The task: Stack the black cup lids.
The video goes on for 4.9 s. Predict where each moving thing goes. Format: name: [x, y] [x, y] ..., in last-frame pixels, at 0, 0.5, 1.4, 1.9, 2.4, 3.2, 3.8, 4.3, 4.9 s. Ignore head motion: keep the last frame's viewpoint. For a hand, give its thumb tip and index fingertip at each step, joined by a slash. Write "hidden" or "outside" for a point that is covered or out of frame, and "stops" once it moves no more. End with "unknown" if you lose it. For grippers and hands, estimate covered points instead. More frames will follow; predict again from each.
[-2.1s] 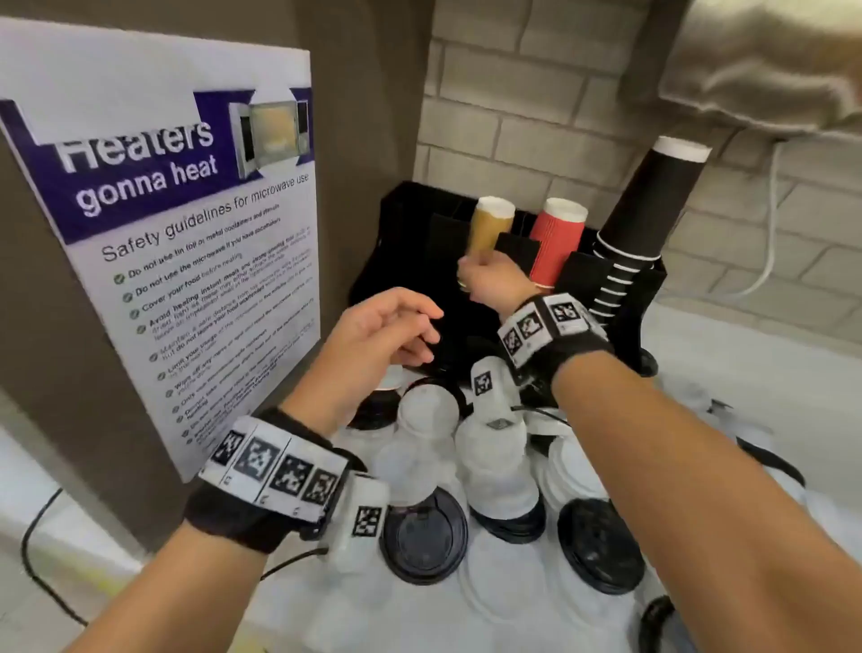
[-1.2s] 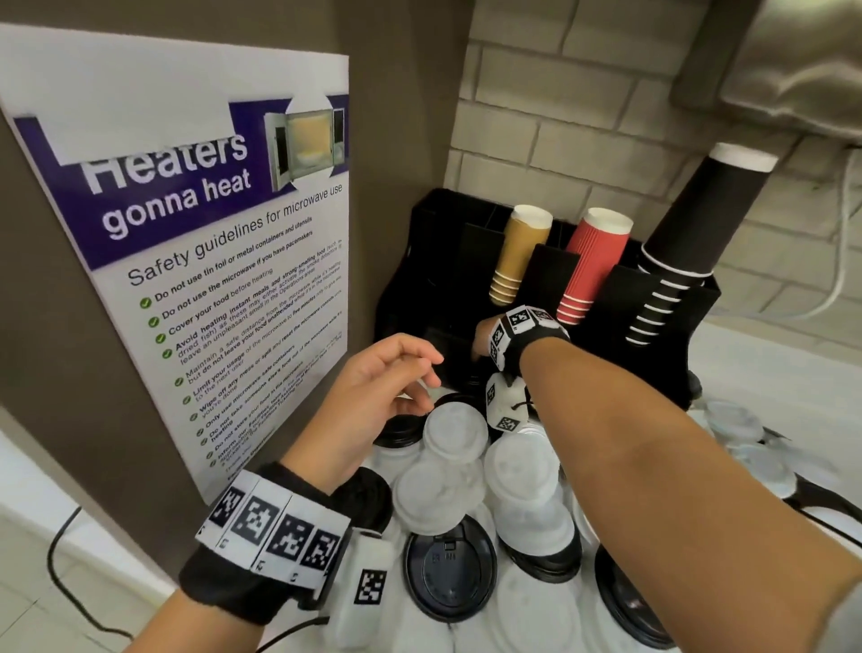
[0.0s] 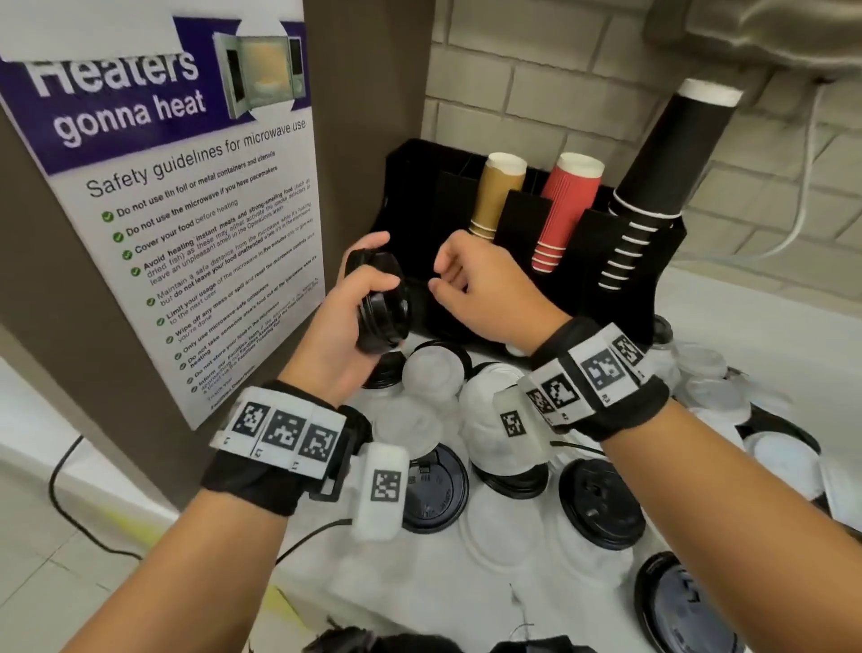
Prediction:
stack of black cup lids: [381, 302] [355, 263] [351, 249] [388, 281] [412, 291] [366, 277] [359, 283] [395, 306] [344, 266]
black cup lid: [353, 431] [343, 415] [327, 389] [418, 271] hidden hidden hidden hidden hidden
black cup lid: [430, 487] [430, 487] [430, 487] [430, 487] [430, 487] [424, 498] [418, 379] [416, 306] hidden
left hand: [394, 278]/[396, 238] [380, 230]/[352, 166] [374, 230]/[373, 181] [402, 239]/[408, 218] [435, 254]/[428, 231] [386, 236]/[382, 232] [375, 247]/[376, 241] [404, 254]/[419, 256] [359, 228]/[351, 219]
right hand: [429, 282]/[435, 273] [322, 434]/[317, 398] [315, 409]/[311, 384] [425, 258]/[418, 224] [420, 297]/[427, 245] [457, 521]/[375, 475] [426, 406]/[406, 335] [417, 320]/[414, 256] [395, 355]/[378, 353]

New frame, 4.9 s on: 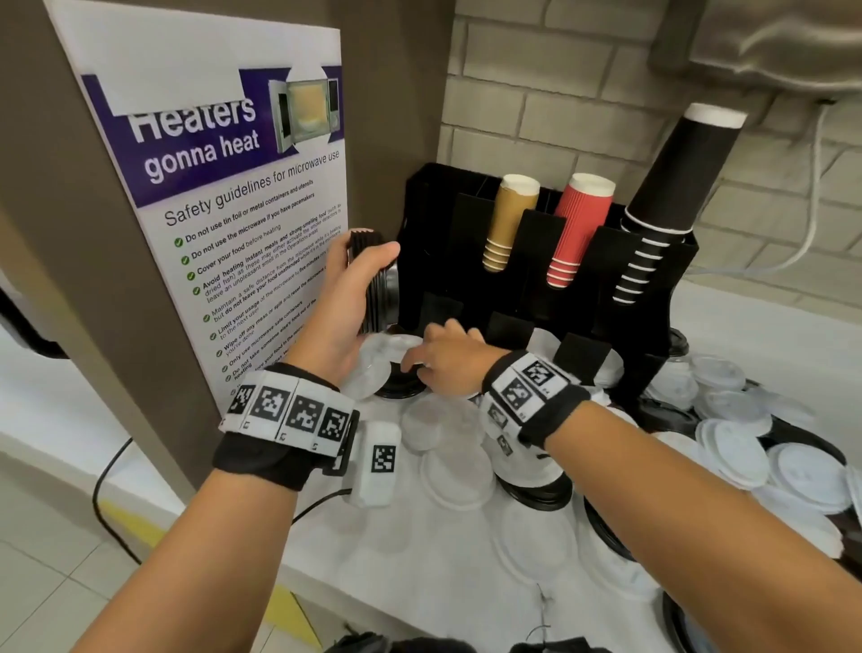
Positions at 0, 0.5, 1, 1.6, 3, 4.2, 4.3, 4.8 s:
stack of black cup lids: [376, 283] [380, 286] [386, 286] [373, 280] [399, 294] [396, 301] [402, 303] [408, 310]
black cup lid: [400, 382] [386, 372] [391, 379] [411, 357] hidden hidden hidden hidden
black cup lid: [476, 372] [476, 372] [476, 372] [476, 372] [476, 372] [456, 372] [457, 375] [458, 289]
white cup lid: hidden hidden hidden hidden [458, 375] [426, 425] stops
left hand: [391, 248]/[382, 240] [395, 254]/[388, 240] [401, 250]/[393, 237] [388, 248]/[379, 241] [410, 257]/[407, 254] [408, 268]/[407, 261] [416, 270]/[415, 261] [422, 278]/[417, 267]
right hand: [419, 368]/[402, 366] [385, 388]/[378, 346] [377, 378]/[373, 344] [385, 354]/[397, 328] [442, 363]/[437, 334] [461, 390]/[446, 358] [461, 393]/[440, 359] [457, 288]/[447, 265]

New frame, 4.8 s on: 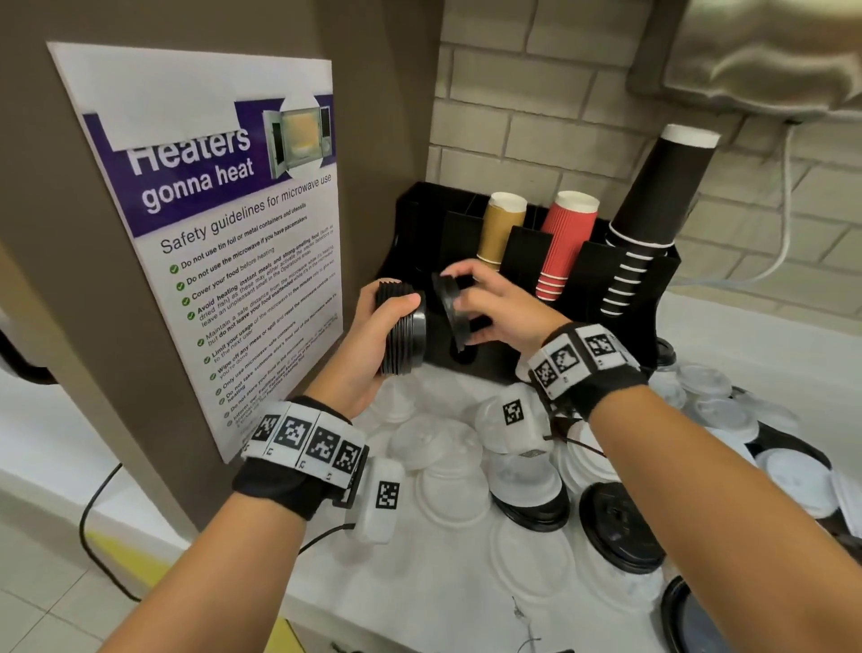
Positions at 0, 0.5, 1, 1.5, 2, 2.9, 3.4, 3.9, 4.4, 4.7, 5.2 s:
stack of black cup lids: [401, 329] [461, 342] [440, 338] [416, 337] [418, 329] [425, 333] [478, 359] [497, 360] [464, 348] [457, 348] [479, 359]
black cup lid: [451, 311] [483, 342] hidden hidden hidden hidden hidden hidden hidden hidden hidden
black cup lid: hidden hidden hidden hidden hidden [520, 398] [507, 355] [521, 362] hidden hidden hidden
black cup lid: [533, 509] [533, 509] [533, 509] [533, 509] [533, 509] [533, 509] [533, 509] [533, 509] [533, 509] [533, 509] [547, 407]
white cup lid: hidden [518, 424] [501, 424] [484, 398] [469, 395] [450, 396] hidden hidden hidden hidden hidden
white cup lid: [524, 478] [524, 478] [524, 478] [524, 478] [524, 478] [524, 478] [524, 478] [524, 478] [529, 486] [524, 410] hidden
left hand: [415, 297]/[410, 285] [469, 310]/[468, 294] [455, 312]/[442, 292] [433, 314]/[418, 290] [434, 305]/[420, 282] [441, 312]/[427, 286] [497, 336]/[491, 313] [514, 336]/[501, 314] [482, 334]/[468, 304] [473, 332]/[459, 303] [501, 342]/[491, 318]
right hand: [450, 305]/[439, 283] [481, 360]/[477, 302] [516, 460]/[474, 396] [507, 428]/[467, 377] [478, 430]/[450, 370] [531, 423]/[501, 371] [516, 381]/[504, 313] [520, 388]/[517, 318] [520, 520]/[507, 452] [521, 483]/[512, 413] [544, 424]/[536, 370]

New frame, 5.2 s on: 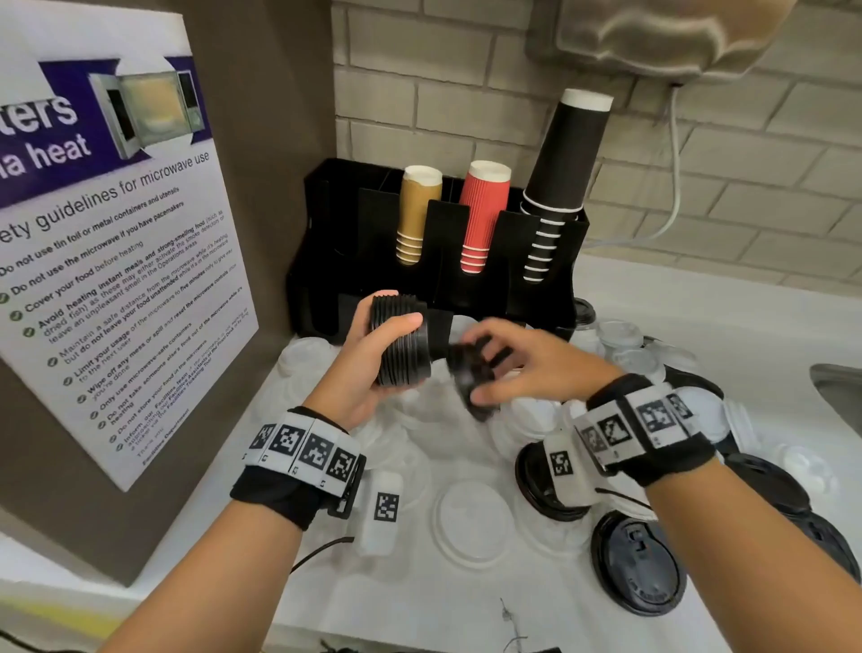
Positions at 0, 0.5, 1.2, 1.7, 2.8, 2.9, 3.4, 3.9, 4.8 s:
stack of black cup lids: [400, 341] [448, 345] [436, 330] [453, 345] [444, 332] [432, 326] [421, 327] [406, 320] [422, 325]
black cup lid: [471, 380] [475, 345] hidden hidden hidden hidden hidden hidden hidden
black cup lid: [545, 482] [545, 482] [557, 482] [541, 388] hidden hidden hidden hidden hidden
black cup lid: hidden hidden [505, 396] hidden hidden hidden hidden hidden [531, 388]
white cup lid: hidden hidden [514, 377] [514, 377] [514, 377] [514, 377] [503, 378] [500, 399] [523, 433]
left hand: [419, 321]/[409, 296] [465, 322]/[459, 301] [458, 311]/[444, 282] [476, 329]/[463, 304] [463, 321]/[444, 289] [451, 316]/[431, 285] [443, 317]/[423, 283] [425, 310]/[404, 275] [441, 313]/[424, 280]
right hand: [471, 396]/[460, 345] [476, 373]/[475, 303] [562, 512]/[532, 446] [537, 406]/[520, 341] [489, 375]/[484, 327] [501, 411]/[521, 365] [491, 425]/[510, 363] [483, 414]/[482, 353] [499, 372]/[524, 343]

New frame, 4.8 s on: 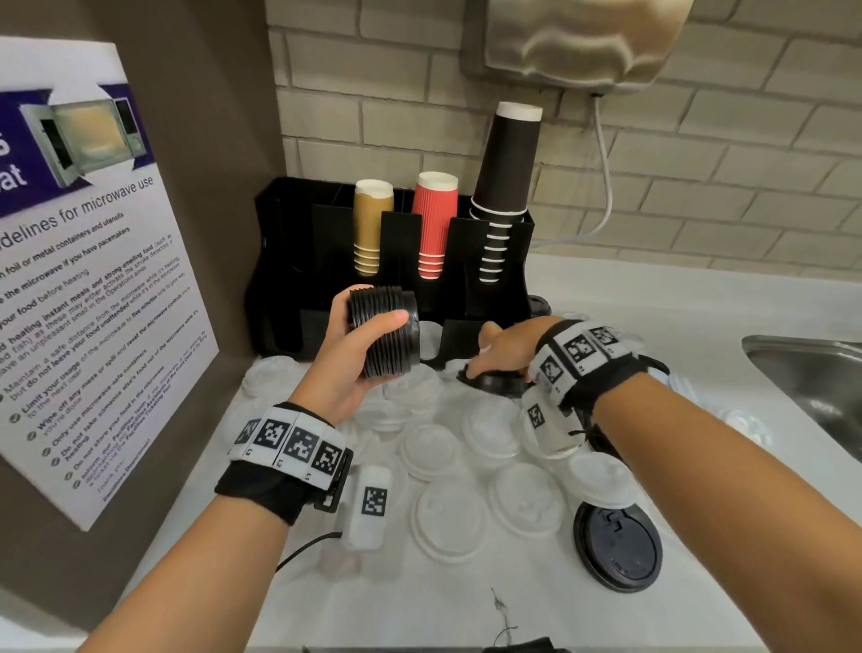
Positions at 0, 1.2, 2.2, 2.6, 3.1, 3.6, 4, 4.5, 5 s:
stack of black cup lids: [384, 331] [465, 358] [484, 366] [465, 364] [497, 367] [507, 357] [482, 349] [476, 348] [478, 357]
large black cup lid: [618, 544] [618, 544] [573, 532] [540, 417] [535, 363] hidden hidden hidden hidden
black cup lid: hidden hidden [578, 417] [578, 417] [578, 417] [578, 417] [578, 417] [560, 403] [543, 317]
left hand: [400, 317]/[382, 288] [484, 343]/[459, 319] [505, 353]/[474, 327] [488, 348]/[461, 326] [508, 353]/[494, 330] [500, 332]/[507, 326] [479, 325]/[473, 324] [466, 318]/[474, 316] [457, 325]/[477, 326]
right hand: [463, 370]/[485, 341] [506, 423]/[501, 371] [597, 569]/[542, 490] [540, 444]/[527, 374] [536, 383]/[530, 321] [526, 356]/[529, 310] [575, 387]/[547, 356] [569, 436]/[535, 377] [543, 327]/[540, 296]

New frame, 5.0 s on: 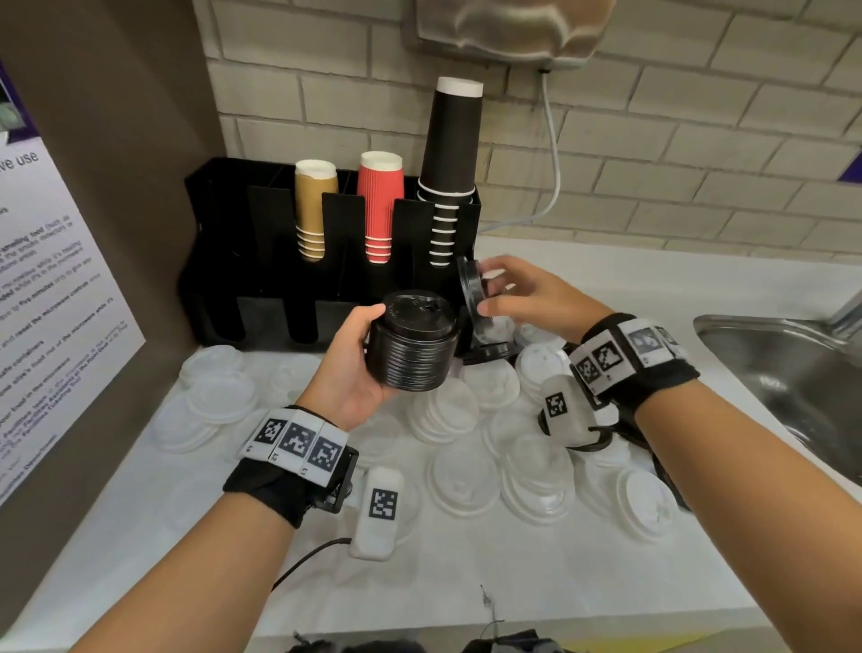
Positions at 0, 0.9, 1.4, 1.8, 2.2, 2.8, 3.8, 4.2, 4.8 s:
stack of black cup lids: [412, 341] [438, 350] [410, 324] [407, 326] [454, 350] [488, 354] [468, 344] [459, 345] [480, 363]
black cup lid: [471, 298] [451, 321] hidden hidden hidden hidden hidden hidden hidden
black cup lid: [490, 353] [483, 355] [479, 357] [504, 312] [467, 307] [502, 321] hidden hidden hidden
black cup lid: [572, 431] [572, 431] [572, 431] [572, 431] [572, 431] [572, 431] [572, 431] [586, 424] [512, 319]
left hand: [388, 308]/[413, 309] [418, 313]/[443, 313] [384, 287]/[415, 289] [382, 290]/[412, 292] [432, 304]/[464, 314] [470, 318]/[497, 323] [445, 307]/[472, 313] [436, 309]/[465, 314] [468, 323]/[480, 328]
right hand: [477, 309]/[475, 277] [446, 333]/[430, 285] [465, 355]/[492, 332] [480, 299]/[493, 296] [478, 313]/[459, 282] [507, 318]/[489, 288] [577, 454]/[568, 399] [572, 448]/[587, 409] [519, 337]/[496, 290]

